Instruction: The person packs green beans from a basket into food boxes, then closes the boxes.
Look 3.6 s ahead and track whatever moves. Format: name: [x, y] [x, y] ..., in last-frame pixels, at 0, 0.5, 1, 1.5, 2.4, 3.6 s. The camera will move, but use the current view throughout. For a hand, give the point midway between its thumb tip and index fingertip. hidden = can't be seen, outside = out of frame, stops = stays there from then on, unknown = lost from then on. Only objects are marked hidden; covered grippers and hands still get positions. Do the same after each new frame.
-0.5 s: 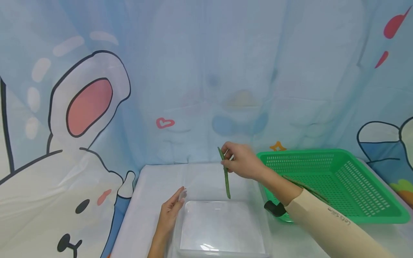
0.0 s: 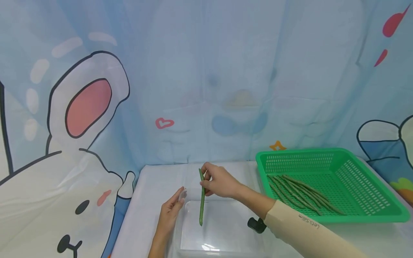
green bean: [203, 198] [195, 217] [191, 223] stops
right hand: [211, 178] [205, 198] [204, 207] [206, 210] [207, 205] [242, 160]

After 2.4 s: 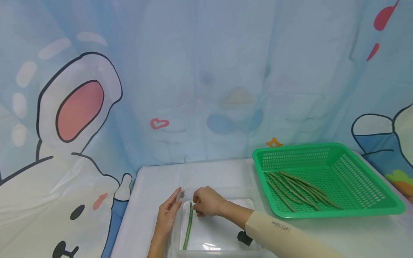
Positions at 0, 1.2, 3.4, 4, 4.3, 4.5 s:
green bean: [303, 182] [303, 182] hidden hidden [297, 161] [293, 156]
right hand: [206, 205] [239, 158] [300, 171] [298, 162] [295, 153] [293, 148]

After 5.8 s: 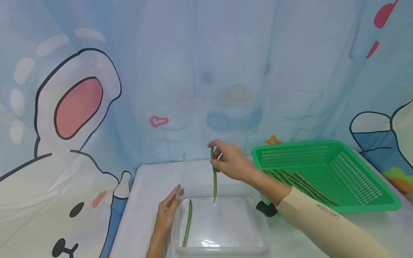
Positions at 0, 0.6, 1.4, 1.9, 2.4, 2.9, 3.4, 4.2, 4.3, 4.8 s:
green bean: [214, 174] [197, 196] [190, 212] [194, 221] [199, 223] [198, 223] [194, 223] stops
right hand: [220, 155] [204, 176] [197, 193] [201, 202] [205, 207] [205, 209] [202, 208] [209, 192] [211, 188] [222, 170]

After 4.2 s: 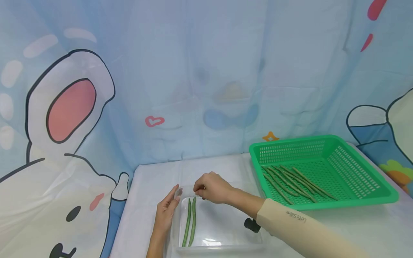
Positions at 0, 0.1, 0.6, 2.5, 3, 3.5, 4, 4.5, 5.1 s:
green bean: [313, 185] [313, 185] [313, 185] hidden hidden hidden hidden hidden [296, 161]
right hand: [207, 191] [209, 187] [219, 168] unknown

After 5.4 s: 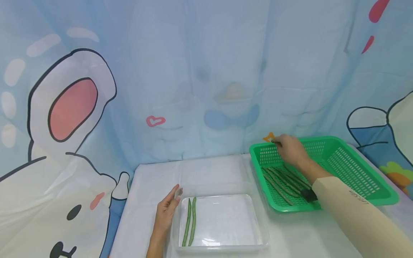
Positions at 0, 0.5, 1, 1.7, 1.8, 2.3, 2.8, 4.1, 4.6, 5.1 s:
green bean: [287, 155] hidden hidden [220, 171] [217, 174] [202, 187] [198, 197] [195, 211] [195, 217] [197, 221]
right hand: [282, 142] [262, 134] [244, 138] [223, 150] [221, 152] [210, 163] [204, 172] [202, 184] [205, 191] [208, 194]

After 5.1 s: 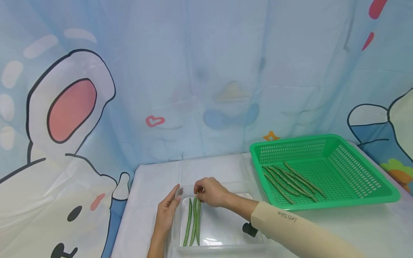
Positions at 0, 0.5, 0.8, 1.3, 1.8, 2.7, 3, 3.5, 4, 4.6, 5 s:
right hand: [208, 193] [208, 196] [208, 198] [209, 199] [210, 201] [207, 196] [206, 186] [217, 169] [241, 153] [270, 152] [276, 162]

